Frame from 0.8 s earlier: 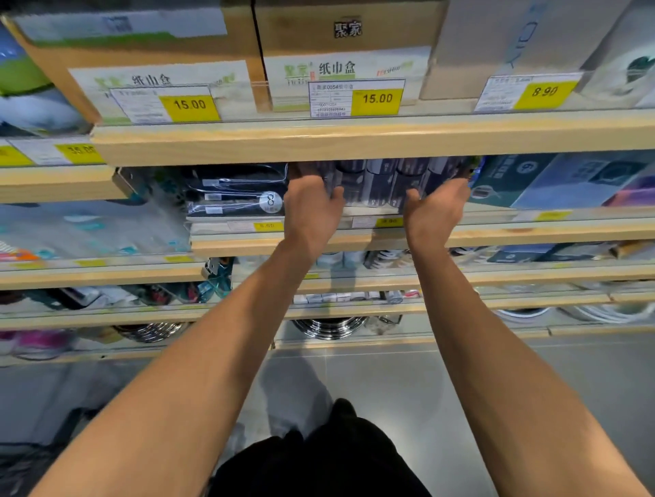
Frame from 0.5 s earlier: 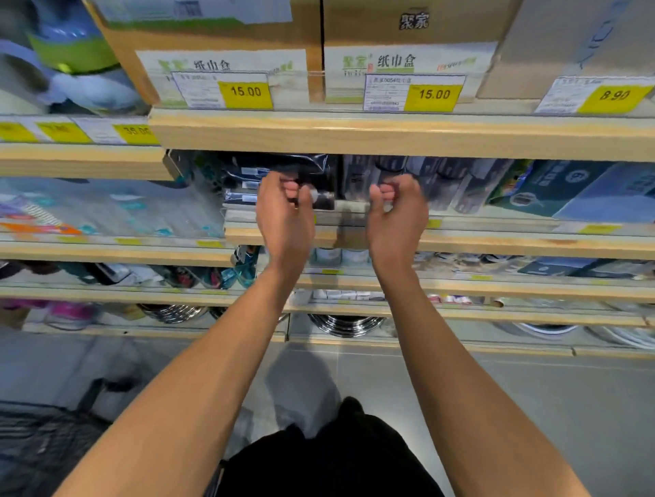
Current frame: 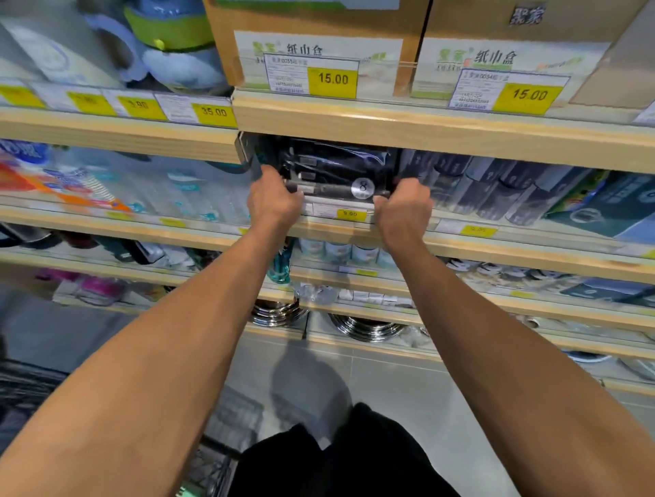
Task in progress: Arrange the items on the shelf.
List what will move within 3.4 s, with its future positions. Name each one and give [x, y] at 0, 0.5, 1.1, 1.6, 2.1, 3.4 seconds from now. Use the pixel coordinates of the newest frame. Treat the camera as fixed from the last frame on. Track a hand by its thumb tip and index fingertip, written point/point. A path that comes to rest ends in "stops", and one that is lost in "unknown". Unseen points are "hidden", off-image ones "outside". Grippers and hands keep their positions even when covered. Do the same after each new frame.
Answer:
pack of clear plastic cups with teal label: [148, 184] [148, 184] [148, 184] [148, 184] [159, 174] [118, 176]
left hand: [297, 189]/[278, 181] [227, 211]/[223, 206] [163, 176]/[163, 173] [169, 174]/[177, 177] [114, 175]/[98, 169] [171, 177]/[174, 179]
right hand: [382, 194]/[400, 194] [278, 218]/[282, 213] [222, 177]/[229, 176] [235, 169]/[258, 165] [171, 203]/[179, 186] [231, 174]/[253, 169]

